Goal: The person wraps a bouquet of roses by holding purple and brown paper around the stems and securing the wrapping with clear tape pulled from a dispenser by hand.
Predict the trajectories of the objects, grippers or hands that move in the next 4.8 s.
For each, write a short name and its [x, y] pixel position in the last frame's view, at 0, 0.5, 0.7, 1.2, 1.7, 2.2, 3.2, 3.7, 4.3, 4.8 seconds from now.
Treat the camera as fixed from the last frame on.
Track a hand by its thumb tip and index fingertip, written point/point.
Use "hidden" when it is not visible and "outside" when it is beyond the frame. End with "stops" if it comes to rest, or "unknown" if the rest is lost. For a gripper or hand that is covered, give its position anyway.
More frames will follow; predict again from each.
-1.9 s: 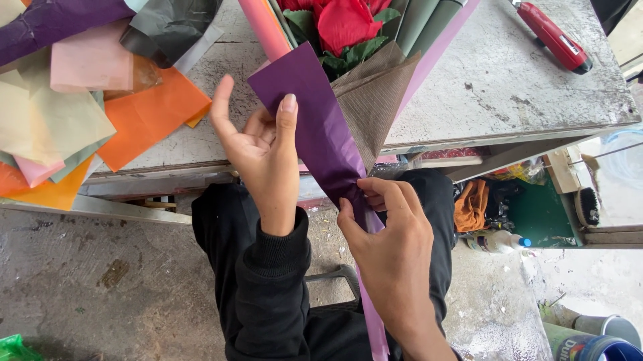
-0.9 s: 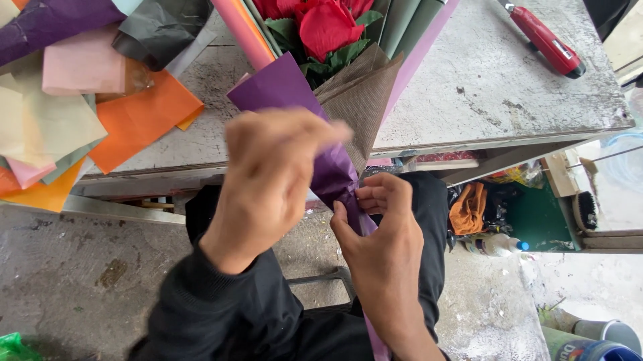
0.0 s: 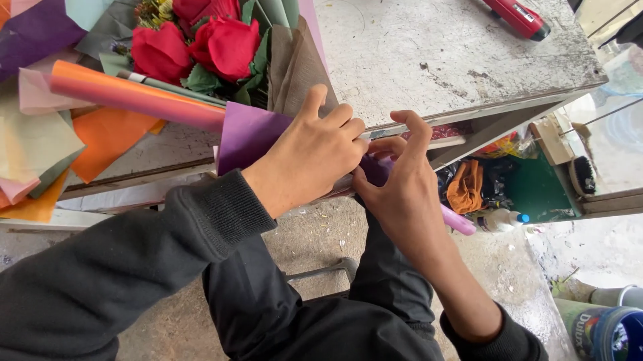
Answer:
rose bouquet wrapped in purple and brown paper: [263, 105] [266, 102] [264, 102] [264, 101] [262, 101] [256, 100] [247, 95] [240, 99] [245, 93] [253, 95]
left hand: [332, 152]/[346, 149] [332, 133]/[341, 147] [332, 139]/[343, 147] [329, 145]/[339, 147] [325, 130]/[391, 120] [331, 157]/[358, 131] [239, 137]/[253, 153] [181, 92]/[115, 89] [161, 52]/[73, 63] [331, 146]/[339, 138]
right hand: [357, 176]/[392, 121] [358, 171]/[368, 149] [357, 172]/[364, 153] [353, 172]/[359, 153] [349, 173]/[353, 156] [347, 171]/[362, 168] [329, 167]/[333, 151] [337, 165]/[338, 151] [337, 165]/[338, 150] [345, 164]/[353, 161]

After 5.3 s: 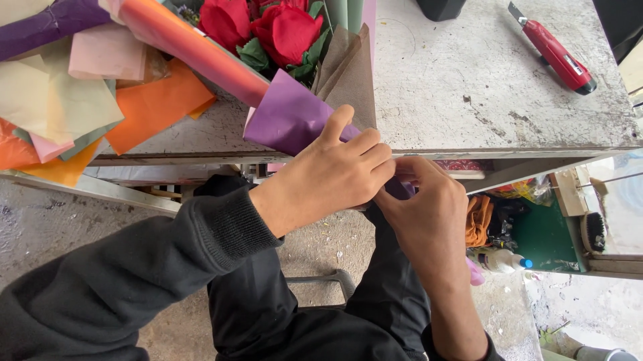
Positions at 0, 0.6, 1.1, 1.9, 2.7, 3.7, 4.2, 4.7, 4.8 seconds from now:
rose bouquet wrapped in purple and brown paper: [303, 95] [303, 95] [304, 94] [307, 88] [303, 88] [305, 88] [305, 88] [310, 83] [311, 80]
left hand: [367, 151]/[368, 165] [364, 144]/[364, 161] [364, 148]/[363, 160] [381, 135]/[368, 136] [383, 132]/[368, 135] [387, 137]/[367, 135] [385, 135]/[369, 137] [386, 138]/[376, 130] [386, 136]/[375, 128]
right hand: [376, 183]/[385, 172] [376, 182]/[385, 174] [377, 185]/[407, 147] [432, 171]/[442, 161] [438, 144]/[424, 168] [421, 176]/[423, 170] [421, 178]/[412, 170] [393, 156]/[407, 145] [392, 154]/[404, 149]

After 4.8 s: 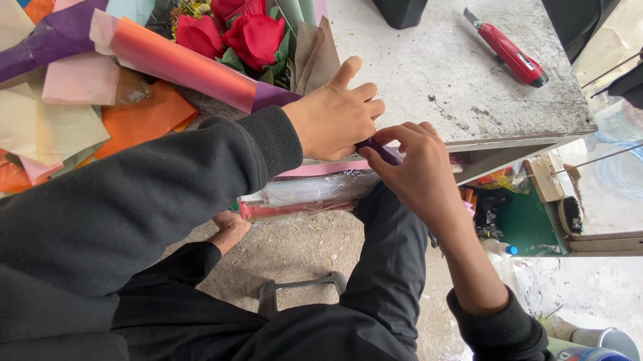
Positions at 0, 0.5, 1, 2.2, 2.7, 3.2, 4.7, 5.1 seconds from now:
rose bouquet wrapped in purple and brown paper: [280, 88] [281, 85] [282, 85] [272, 83] [272, 73] [309, 53] [299, 50] [303, 45]
left hand: [357, 136]/[347, 129] [355, 145]/[351, 124] [354, 145]/[347, 126] [356, 139]/[339, 133] [363, 133]/[344, 116] [392, 83]/[386, 67] [402, 79]/[390, 58] [401, 80]/[385, 62]
right hand: [362, 152]/[373, 146] [360, 155]/[368, 139] [358, 156]/[361, 142] [364, 150]/[366, 143] [438, 79]/[448, 50] outside [445, 113]/[440, 129] [437, 117]/[432, 133]

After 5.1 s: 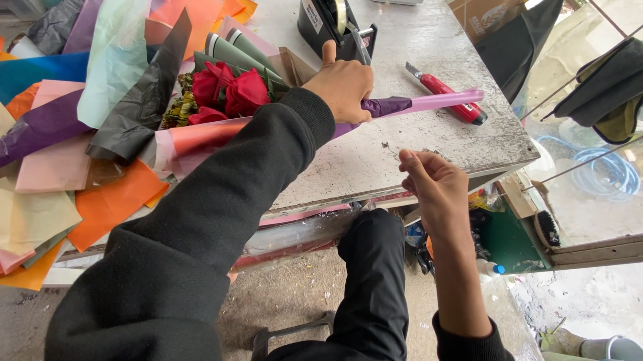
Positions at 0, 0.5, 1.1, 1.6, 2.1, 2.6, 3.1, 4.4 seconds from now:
rose bouquet wrapped in purple and brown paper: [279, 97] [282, 94] [282, 95] [277, 94] [274, 99] [269, 97] [267, 99] [263, 101]
strip of clear tape: [382, 105] [375, 99] [375, 100] [372, 93] [366, 95] [363, 93] [360, 95] [360, 106]
left hand: [370, 119]/[353, 105] [370, 115]/[352, 103] [370, 115]/[352, 102] [371, 118]/[346, 104] [366, 124]/[348, 106] [363, 122]/[338, 108] [362, 122]/[342, 111] [358, 128]/[344, 123]
right hand: [402, 152]/[400, 166] [390, 158]/[388, 168] [387, 154]/[385, 170] [377, 143]/[378, 162] [369, 140]/[371, 158] [360, 122]/[363, 142] [358, 119]/[359, 128] [361, 130]/[349, 100]

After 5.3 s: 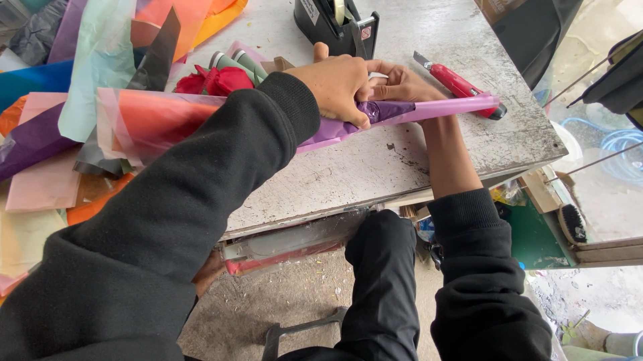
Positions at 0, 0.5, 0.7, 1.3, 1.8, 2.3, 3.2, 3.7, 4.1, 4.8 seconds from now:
red utility knife: [464, 88] [464, 88] [464, 88] [464, 88] [486, 100] [429, 89] stops
right hand: [371, 96]/[356, 72] [378, 95]/[358, 68] [379, 95]/[359, 70] [387, 59]/[359, 76] [413, 59]/[410, 68] [450, 50]/[448, 46] [377, 96]/[374, 101] [376, 97]/[371, 100] [380, 94]/[376, 102] [392, 98]/[383, 94]

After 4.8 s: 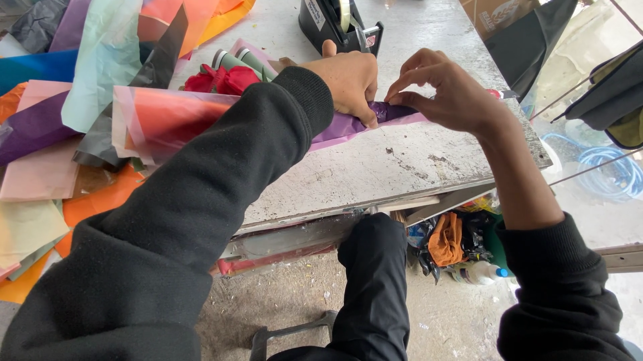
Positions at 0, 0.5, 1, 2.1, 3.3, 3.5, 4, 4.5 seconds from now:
rose bouquet wrapped in purple and brown paper: [275, 100] [270, 98] [269, 95] [272, 103] [276, 113] [276, 111] [283, 114] [280, 128]
strip of clear tape: [380, 95] [374, 74] [368, 50] [372, 62] [364, 116] [365, 114] [368, 117] [414, 100]
left hand: [376, 127]/[354, 116] [376, 123]/[356, 110] [375, 122]/[353, 113] [373, 131]/[351, 121] [375, 145]/[364, 128] [380, 150]/[364, 128] [369, 134]/[366, 123] [381, 170]/[369, 152]
right hand: [396, 104]/[388, 99] [437, 150]/[423, 165] [380, 70]/[390, 54] [371, 45]/[369, 42] [430, 164]/[428, 158] [437, 231]/[438, 225] [364, 137]/[364, 124] [431, 58]/[433, 61]

